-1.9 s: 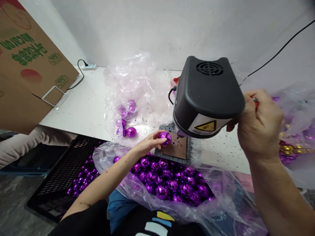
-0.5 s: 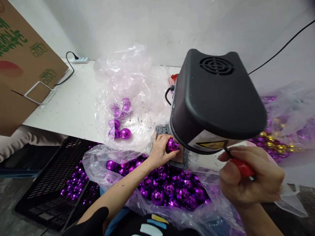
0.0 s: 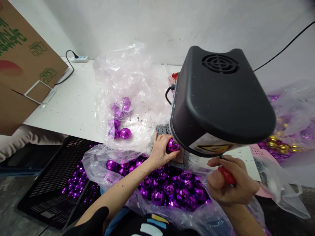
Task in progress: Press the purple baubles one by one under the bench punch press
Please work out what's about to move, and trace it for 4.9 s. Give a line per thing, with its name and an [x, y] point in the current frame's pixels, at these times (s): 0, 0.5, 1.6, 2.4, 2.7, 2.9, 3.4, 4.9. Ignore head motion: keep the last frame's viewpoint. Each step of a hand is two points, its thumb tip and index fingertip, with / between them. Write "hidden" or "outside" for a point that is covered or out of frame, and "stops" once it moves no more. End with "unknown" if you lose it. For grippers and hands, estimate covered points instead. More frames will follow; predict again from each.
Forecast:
punch press lever with red grip: [226, 175] [205, 163] [277, 113] [279, 113] [279, 115] [278, 115] [229, 175] hidden
purple faceted bauble: [125, 134] [125, 134] [126, 133] [170, 144] [173, 144] [173, 146] [173, 145] [170, 157]
left hand: [178, 152]/[176, 139] [178, 152]/[175, 140] [129, 135]/[127, 130] [173, 150]/[171, 138] [176, 150]/[174, 138] [177, 151]/[174, 138] [177, 151]/[178, 141] [173, 164]/[173, 148]
right hand: [211, 166]/[210, 162] [199, 160]/[197, 158] [254, 99]/[240, 108] [260, 100]/[244, 112] [262, 101]/[243, 111] [259, 105]/[241, 110] [213, 165]/[214, 163] [260, 120]/[245, 119]

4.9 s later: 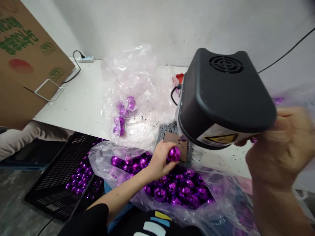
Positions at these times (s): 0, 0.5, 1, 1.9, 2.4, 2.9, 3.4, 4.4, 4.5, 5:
punch press lever with red grip: hidden hidden hidden hidden [281, 106] [283, 110] [283, 108] [284, 110] [284, 109] [266, 149]
purple faceted bauble: [130, 103] [130, 103] [130, 103] [130, 103] [145, 117] [169, 141] [168, 141] [178, 144] stops
left hand: [177, 161]/[177, 146] [165, 190]/[170, 170] [130, 104]/[120, 97] [143, 126]/[153, 123] [149, 118]/[148, 112] [173, 144]/[171, 133] [165, 134]/[169, 133] [179, 149]/[178, 138] [180, 150]/[178, 137] [181, 150]/[181, 139]

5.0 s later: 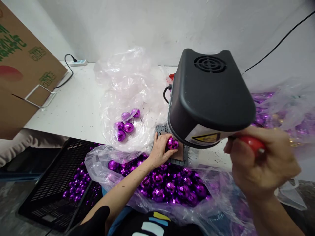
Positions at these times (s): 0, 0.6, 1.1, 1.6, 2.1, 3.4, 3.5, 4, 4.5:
punch press lever with red grip: [251, 144] [223, 169] [217, 167] [209, 163] [270, 119] [265, 107] [265, 106] [262, 118] [223, 167]
purple faceted bauble: [173, 143] [172, 143] [173, 143] [172, 143] [166, 173] hidden hidden hidden hidden
purple faceted bauble: [135, 113] [135, 113] [135, 113] [135, 113] [135, 113] [171, 142] [172, 143] stops
left hand: [177, 149]/[176, 139] [176, 149]/[174, 137] [176, 149]/[173, 136] [176, 150]/[174, 137] [169, 177]/[174, 155] [173, 146]/[172, 135] [176, 147]/[173, 136] [177, 147]/[176, 139] [177, 148]/[176, 141]
right hand: [230, 139]/[230, 135] [210, 160]/[206, 159] [209, 159]/[204, 160] [202, 155]/[201, 158] [245, 108]/[233, 111] [250, 93]/[236, 108] [249, 94]/[235, 107] [240, 112]/[233, 114] [210, 159]/[209, 158]

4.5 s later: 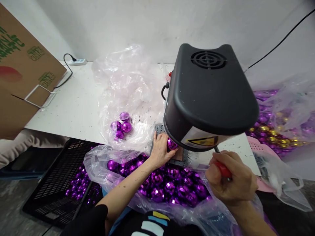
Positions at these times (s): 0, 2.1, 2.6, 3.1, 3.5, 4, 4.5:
punch press lever with red grip: [222, 170] hidden [268, 104] [269, 104] [268, 106] [266, 132] [237, 165]
purple faceted bauble: [127, 127] [130, 124] [159, 141] [169, 143] [172, 143] stops
left hand: [177, 148]/[175, 141] [133, 128]/[134, 118] [162, 145]/[162, 135] [174, 148]/[172, 137] [177, 147]/[174, 139] stops

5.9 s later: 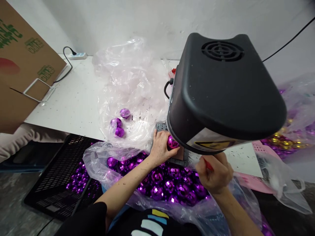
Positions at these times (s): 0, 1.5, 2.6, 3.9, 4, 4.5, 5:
punch press lever with red grip: [208, 165] [281, 105] [283, 107] [285, 106] [286, 107] [287, 106] [285, 103]
purple faceted bauble: [125, 113] [123, 111] [142, 116] [168, 139] [170, 141] [173, 141] [173, 142]
left hand: [179, 148]/[174, 138] [128, 117]/[130, 114] [146, 117]/[145, 110] [173, 146]/[169, 133] [174, 147]/[171, 134] [179, 146]/[176, 136] [178, 148]/[177, 139]
right hand: [200, 155]/[198, 156] [252, 91]/[240, 99] [262, 92]/[244, 101] [266, 93]/[246, 103] [268, 93]/[247, 103] [270, 93]/[245, 105] [270, 93]/[243, 104]

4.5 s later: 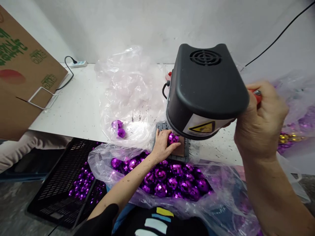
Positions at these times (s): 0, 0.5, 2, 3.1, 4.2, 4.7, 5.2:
punch press lever with red grip: [257, 97] [255, 95] [223, 161] [219, 160] hidden hidden [258, 99]
purple faceted bauble: [121, 132] [121, 132] [121, 132] [121, 132] [123, 131] [146, 138] [156, 146]
left hand: [179, 143]/[175, 134] [178, 145]/[177, 137] [178, 145]/[177, 135] [179, 145]/[176, 134] [127, 132]/[123, 128] [142, 134]/[149, 130] [153, 142]/[160, 138]
right hand: [242, 88]/[229, 99] [242, 88]/[228, 99] [209, 152]/[209, 155] [207, 151]/[203, 149] unknown

